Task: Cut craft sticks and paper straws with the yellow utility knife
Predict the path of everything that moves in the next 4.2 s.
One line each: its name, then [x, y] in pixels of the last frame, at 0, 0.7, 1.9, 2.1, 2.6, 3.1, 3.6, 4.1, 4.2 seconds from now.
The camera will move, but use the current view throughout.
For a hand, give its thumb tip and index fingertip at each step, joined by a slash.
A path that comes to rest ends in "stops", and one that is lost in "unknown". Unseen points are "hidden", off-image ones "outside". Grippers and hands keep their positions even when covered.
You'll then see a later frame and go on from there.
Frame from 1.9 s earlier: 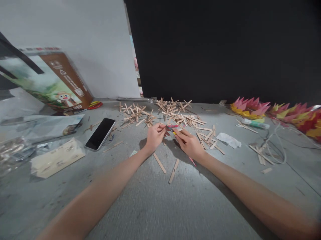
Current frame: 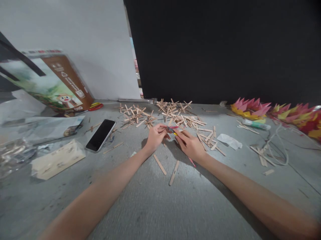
yellow utility knife: [176, 134] [176, 134] [176, 134] [176, 135] [177, 134] [175, 133] [177, 137] [177, 142] [177, 141]
long red patterned paper straw: [182, 148] [182, 148] [182, 148] [181, 148] [183, 149] [182, 149] [182, 148] [177, 152] [175, 152]
left hand: [171, 128]/[167, 128] [171, 128]/[167, 129] [170, 129]/[166, 130] [173, 132]/[169, 134] [170, 131]/[169, 133] [172, 132]/[170, 133] [172, 134]/[172, 135] stops
right hand: [177, 138]/[173, 130] [178, 138]/[173, 131] [178, 138]/[173, 131] [178, 138]/[173, 132] [178, 136]/[172, 133] [179, 135]/[175, 134] [179, 138]/[174, 138] [174, 144]/[174, 141] [175, 146]/[174, 141]

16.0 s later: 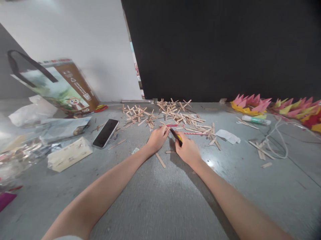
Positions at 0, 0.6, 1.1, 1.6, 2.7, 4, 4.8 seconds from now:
yellow utility knife: [177, 136] [176, 136] [183, 130] [185, 119] [175, 130] [177, 130] [177, 132]
left hand: [168, 130]/[168, 133] [169, 130]/[167, 134] [164, 123]/[162, 127] [168, 124]/[163, 127] [167, 132]/[171, 122] [168, 130]/[169, 118] [167, 136]/[173, 124]
right hand: [177, 141]/[175, 134] [178, 141]/[175, 134] [183, 133]/[181, 130] [187, 121]/[183, 118] [180, 132]/[172, 126] [181, 132]/[173, 127] [182, 133]/[173, 129]

